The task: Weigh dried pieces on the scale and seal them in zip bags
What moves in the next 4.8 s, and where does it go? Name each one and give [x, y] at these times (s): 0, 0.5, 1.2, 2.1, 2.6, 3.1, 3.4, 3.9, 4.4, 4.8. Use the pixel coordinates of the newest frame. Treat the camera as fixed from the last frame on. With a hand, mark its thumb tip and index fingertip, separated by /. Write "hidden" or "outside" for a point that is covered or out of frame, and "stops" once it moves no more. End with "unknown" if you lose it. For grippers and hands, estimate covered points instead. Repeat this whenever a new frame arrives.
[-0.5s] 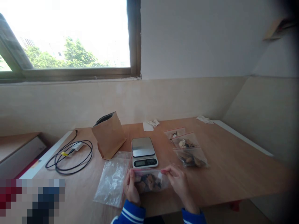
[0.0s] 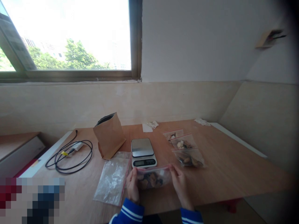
filled clear zip bag: [152, 179] [196, 166] [197, 165] stops
brown paper pouch with red label: [110, 137] [110, 137] [111, 135] [122, 154] [124, 159] [122, 158] [122, 157] [115, 140] stops
handful of dried pieces: hidden hidden hidden hidden hidden hidden [126, 168] [146, 148] [141, 147] [140, 149]
left hand: [137, 168]/[143, 167] [129, 163]/[120, 152] [112, 151]/[106, 146] [111, 157]/[109, 151] [111, 157]/[110, 150] [111, 158]/[110, 150] [111, 158]/[110, 150] [108, 155]/[108, 150] stops
right hand: [172, 165]/[167, 171] [208, 147]/[206, 155] [192, 152]/[196, 151] [128, 158]/[125, 161] unknown

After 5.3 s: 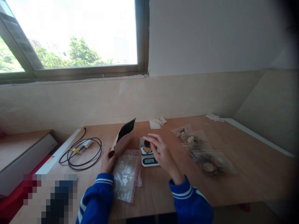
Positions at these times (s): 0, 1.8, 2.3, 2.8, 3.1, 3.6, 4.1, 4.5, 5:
brown paper pouch with red label: [123, 138] [128, 151] [126, 151] stops
tan dried slice: hidden hidden hidden hidden [135, 155] [155, 141] [154, 143] stops
small brown dried piece: hidden [167, 137] [167, 137] [167, 137] [167, 137] [167, 137] [166, 138] [166, 138] [160, 144]

